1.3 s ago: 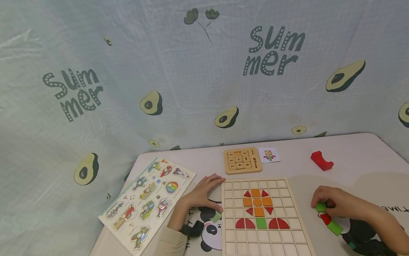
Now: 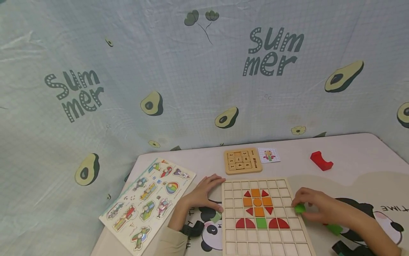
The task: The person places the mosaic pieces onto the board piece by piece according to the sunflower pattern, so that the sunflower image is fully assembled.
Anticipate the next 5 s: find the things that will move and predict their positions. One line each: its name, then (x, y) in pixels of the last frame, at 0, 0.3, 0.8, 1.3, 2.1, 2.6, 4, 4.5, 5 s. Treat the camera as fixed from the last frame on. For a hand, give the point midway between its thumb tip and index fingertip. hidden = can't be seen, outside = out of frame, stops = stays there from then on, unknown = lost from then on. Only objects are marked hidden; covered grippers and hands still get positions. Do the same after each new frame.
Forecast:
green square mosaic piece: (300, 208) (291, 215) (276, 228) (264, 235) stops
right hand: (292, 212) (283, 219) (270, 233) (261, 241) (264, 236) (279, 219) (327, 203) (327, 203) (321, 202)

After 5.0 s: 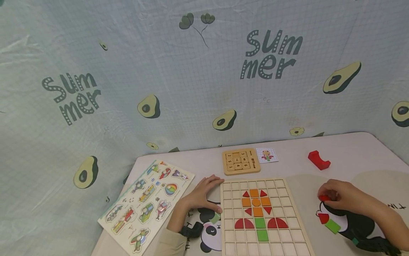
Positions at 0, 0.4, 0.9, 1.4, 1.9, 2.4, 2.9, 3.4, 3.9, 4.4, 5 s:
red quarter-circle mosaic piece: (325, 198) (315, 200) (301, 209) (284, 225) (278, 235) (275, 236) stops
right hand: (319, 201) (308, 204) (294, 213) (277, 230) (271, 241) (271, 242) (269, 241) (273, 237) (289, 218) (306, 214) (316, 217)

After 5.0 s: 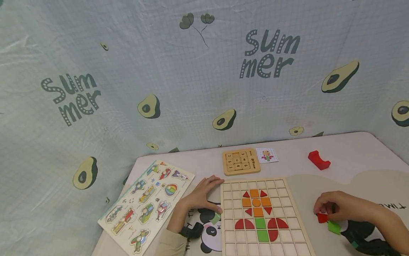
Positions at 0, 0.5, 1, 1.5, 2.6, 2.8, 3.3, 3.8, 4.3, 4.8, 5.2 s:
red quarter-circle mosaic piece: (322, 218) (312, 210) (309, 209) (304, 206) (274, 234) (270, 236) (256, 235) (252, 235) stops
right hand: (317, 217) (308, 211) (308, 212) (298, 209) (269, 237) (264, 241) (252, 241) (247, 241) (246, 241) (260, 236) (275, 231)

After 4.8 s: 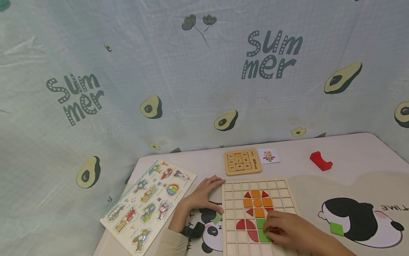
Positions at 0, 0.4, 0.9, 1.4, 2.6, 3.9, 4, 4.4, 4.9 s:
green square mosaic piece: (337, 229) (337, 229) (336, 228) (336, 228) (321, 225) (276, 247) (274, 247) (269, 248) (266, 247)
right hand: (261, 236) (277, 231) (305, 225) (324, 226) (311, 227) (268, 252) (267, 253) (262, 254) (262, 255)

